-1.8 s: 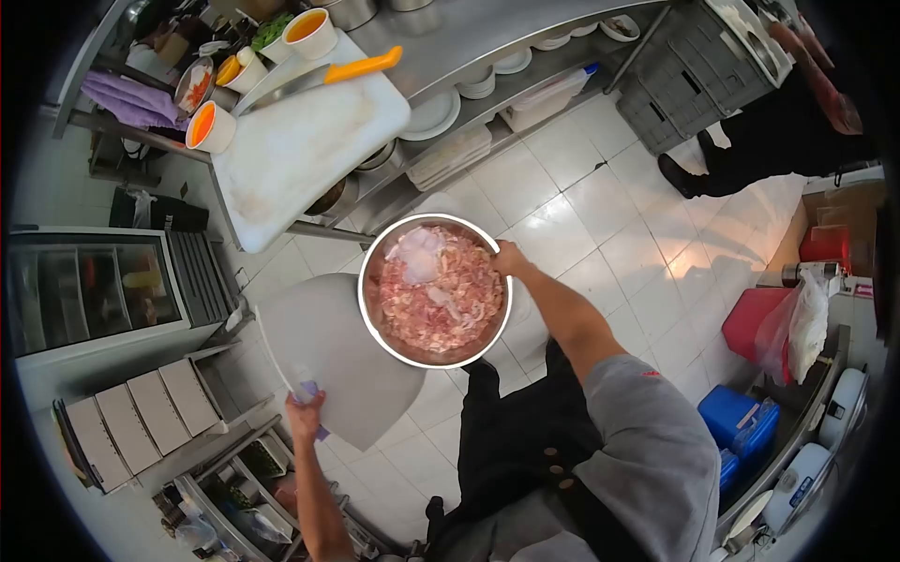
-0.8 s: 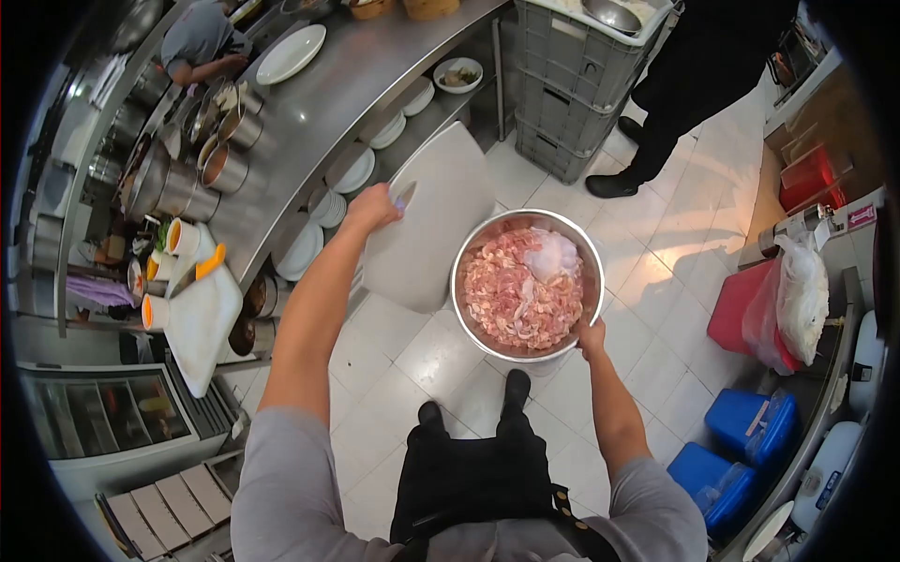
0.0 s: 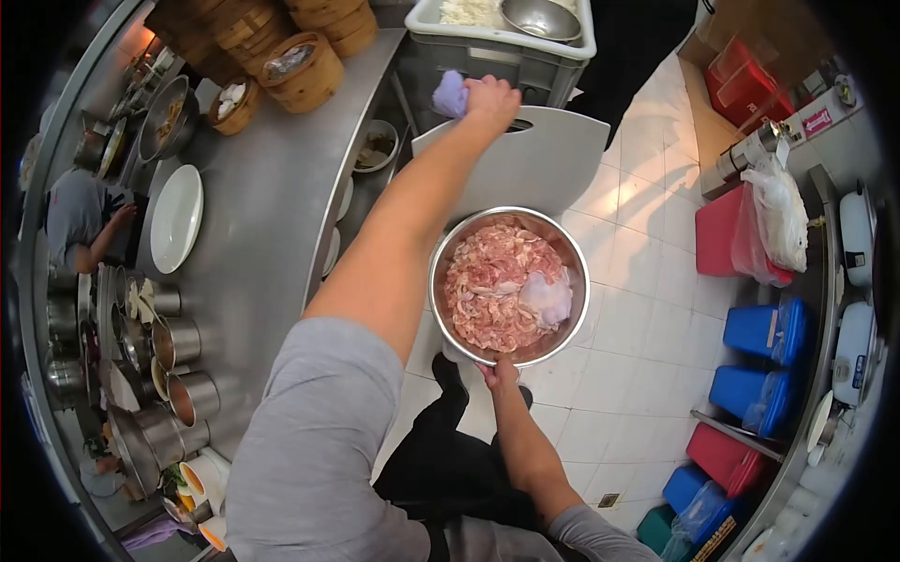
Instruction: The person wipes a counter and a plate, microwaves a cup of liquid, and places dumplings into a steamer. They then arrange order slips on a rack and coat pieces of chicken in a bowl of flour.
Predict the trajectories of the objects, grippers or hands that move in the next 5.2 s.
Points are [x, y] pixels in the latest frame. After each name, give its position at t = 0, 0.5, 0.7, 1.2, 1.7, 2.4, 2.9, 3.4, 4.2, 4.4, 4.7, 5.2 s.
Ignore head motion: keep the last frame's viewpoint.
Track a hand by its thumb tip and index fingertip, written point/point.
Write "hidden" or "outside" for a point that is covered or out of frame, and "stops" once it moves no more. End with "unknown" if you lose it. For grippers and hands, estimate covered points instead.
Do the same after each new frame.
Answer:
large steel bowl of raw chicken: [509, 287] [515, 116] stops
grey plastic chair: [517, 169] [522, 84] stops
purple cleaning cloth: [451, 94] [339, 304] [241, 271] [276, 158] [316, 117] [413, 121] [351, 128] [349, 129] [394, 56] stops
steel strainer bowl: hidden [177, 96] [177, 96] [194, 79] [201, 87] [308, 28] [249, 224] [209, 335] outside outside outside [322, 4]
fried chicken pieces: hidden [181, 98] [181, 98] [201, 91] [204, 105] [323, 105] [275, 319] [312, 268] stops
small steel bowl: hidden hidden hidden hidden hidden [300, 35] [300, 35] [300, 35] [300, 35] [300, 35] [300, 35] [314, 21]
left hand: [503, 108]/[506, 94] [321, 235]/[313, 247] [251, 229]/[232, 243] [199, 118]/[199, 126] [187, 121]/[186, 127] [296, 119]/[292, 121] [279, 305]/[271, 314] [266, 394]/[254, 401] [297, 13]/[293, 13] outside [294, 10]/[290, 6] [316, 12]/[311, 16]
right hand: [494, 347]/[496, 344] [522, 335]/[523, 337] [480, 305]/[482, 303] [281, 154]/[284, 130] [327, 130]/[335, 104] [405, 123]/[395, 114] [354, 133]/[344, 121] [358, 134]/[346, 123] [405, 58]/[399, 47] stops

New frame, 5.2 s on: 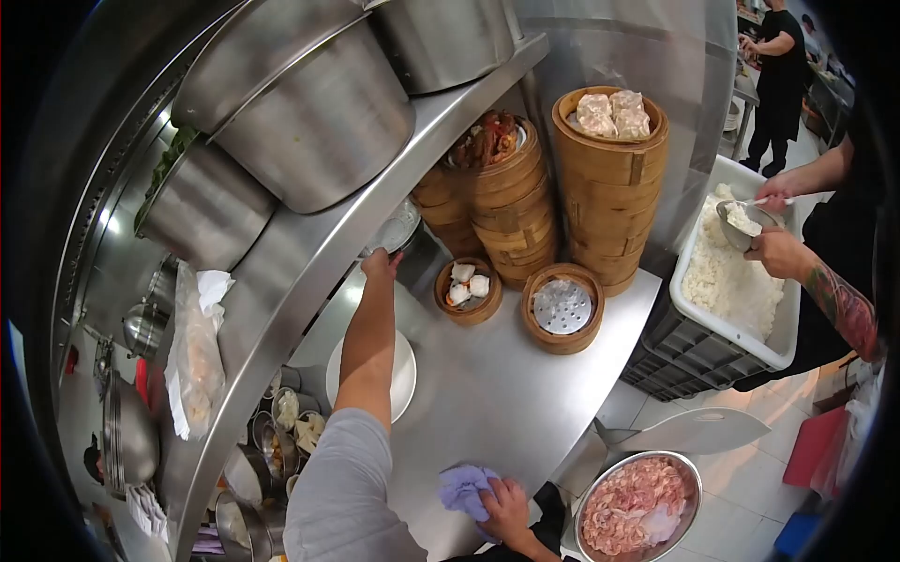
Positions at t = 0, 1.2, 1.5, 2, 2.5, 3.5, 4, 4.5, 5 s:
purple cleaning cloth: [467, 490] [306, 333] [355, 280] [425, 259] [433, 310] [452, 405] outside outside outside
steel strainer bowl: [390, 233] [400, 213] stops
left hand: [383, 242]/[379, 242] [316, 334]/[310, 332] [360, 281]/[356, 280] [421, 265]/[430, 251] [440, 341]/[440, 332] outside outside outside outside
right hand: [483, 504]/[482, 489] [485, 461]/[495, 429] [486, 460]/[489, 431] [490, 457]/[490, 433] [497, 452]/[499, 430] [447, 433]/[444, 412] outside outside outside

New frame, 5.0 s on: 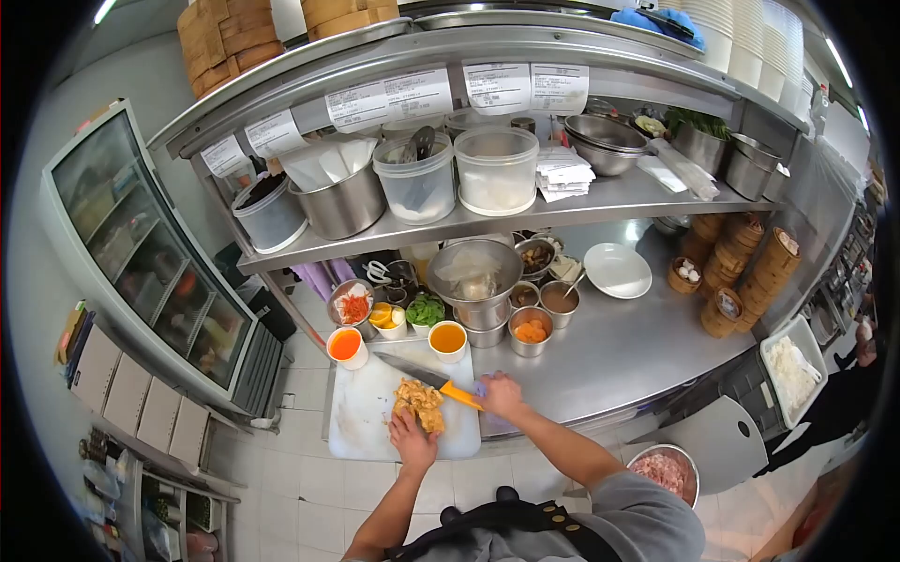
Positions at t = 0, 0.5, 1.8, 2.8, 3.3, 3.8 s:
purple cleaning cloth: [485, 392] [552, 377] [514, 425] [380, 429] [345, 444] [416, 443]
steel bowl with plastic scraps: [474, 271] [474, 271] [385, 446] [379, 483] [376, 485] [385, 484]
left hand: [436, 431]/[402, 407] [428, 372]/[403, 353] [363, 483]/[363, 479] [374, 508]/[372, 507] [374, 509]/[371, 515] [380, 509]/[376, 515]
right hand: [477, 394]/[484, 379] [541, 391]/[548, 373] [509, 422]/[507, 411] [383, 443]/[372, 427] [356, 445]/[342, 437] [415, 438]/[409, 417]

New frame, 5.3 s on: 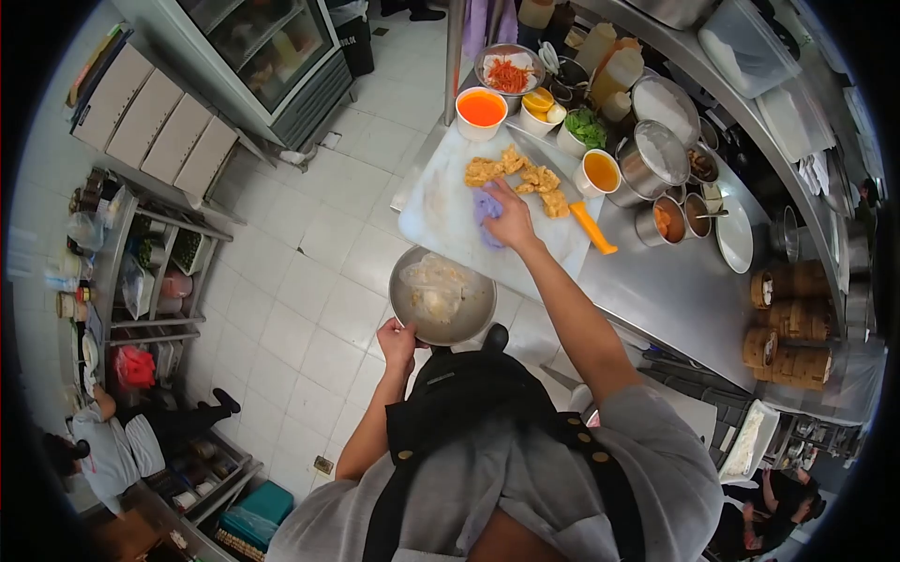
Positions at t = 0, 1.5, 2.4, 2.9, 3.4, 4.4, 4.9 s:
purple cleaning cloth: [489, 212] [568, 364] [576, 339] [620, 284] [641, 287] stops
steel bowl with plastic scraps: [443, 294] [406, 281] [676, 139] stops
paper cup of red-orange sauce: [481, 112] [481, 112] [481, 112] [481, 112] [480, 119] outside outside
left hand: [413, 320]/[405, 326] [352, 307]/[353, 302] [560, 247]/[551, 243] [466, 107]/[458, 111] [462, 113]/[459, 118] [465, 468]/[471, 462] outside
right hand: [488, 215]/[492, 187] [571, 358]/[580, 349] [602, 329]/[604, 316] [617, 275]/[635, 259] [509, 120]/[512, 128] outside outside

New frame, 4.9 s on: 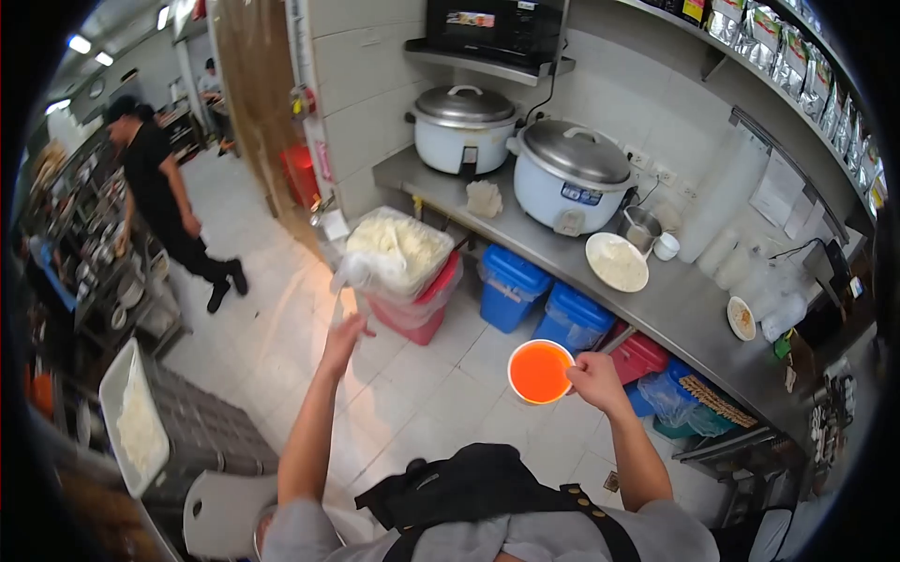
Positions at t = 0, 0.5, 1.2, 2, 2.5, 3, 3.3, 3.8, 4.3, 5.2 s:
paper cup of red-orange sauce: [541, 372] [595, 212] [485, 40] hidden hidden hidden hidden hidden hidden hidden
black microwave door: [475, 27] [475, 27] [429, 22] [466, 22] [475, 21] hidden hidden hidden hidden hidden
left hand: [368, 324]/[371, 320] [515, 55]/[518, 54] [436, 32]/[424, 24] [492, 36]/[484, 38] [523, 41]/[519, 40] unknown
right hand: [567, 367]/[575, 378] [618, 206]/[623, 213] [500, 32]/[499, 37] [533, 41]/[544, 37] [586, 291]/[603, 298] unknown

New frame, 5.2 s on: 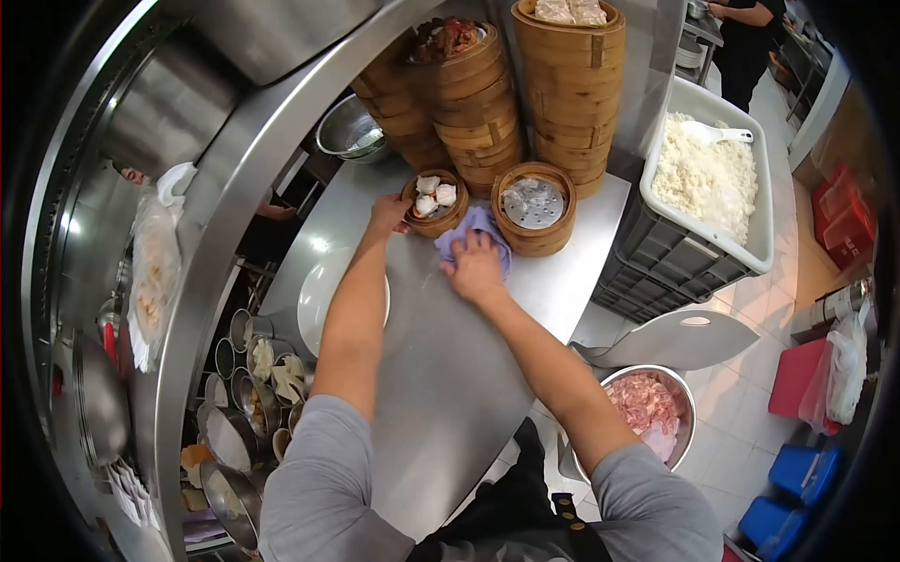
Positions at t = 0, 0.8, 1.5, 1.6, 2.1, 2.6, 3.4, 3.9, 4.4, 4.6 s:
purple cleaning cloth: [472, 239] [442, 513] [388, 480] [388, 480] [388, 480] [388, 480] hidden hidden hidden hidden
small bamboo basket of white dumplings: [435, 201] [395, 481] outside outside outside outside [141, 414] [126, 358] [102, 316] [104, 316]
domed steel steamer lid: hidden hidden hidden hidden hidden hidden [92, 379] [102, 335] stops
left hand: [407, 197]/[404, 196] [348, 496]/[340, 472] outside outside outside outside [118, 403]/[119, 401] [95, 321]/[94, 320] [86, 327]/[88, 331] [84, 333]/[87, 336]
right hand: [451, 267]/[461, 248] [435, 524]/[424, 516] outside outside outside [200, 561]/[200, 555] [132, 411]/[134, 407] [115, 358]/[117, 355] [93, 318]/[95, 316] [98, 316]/[99, 314]

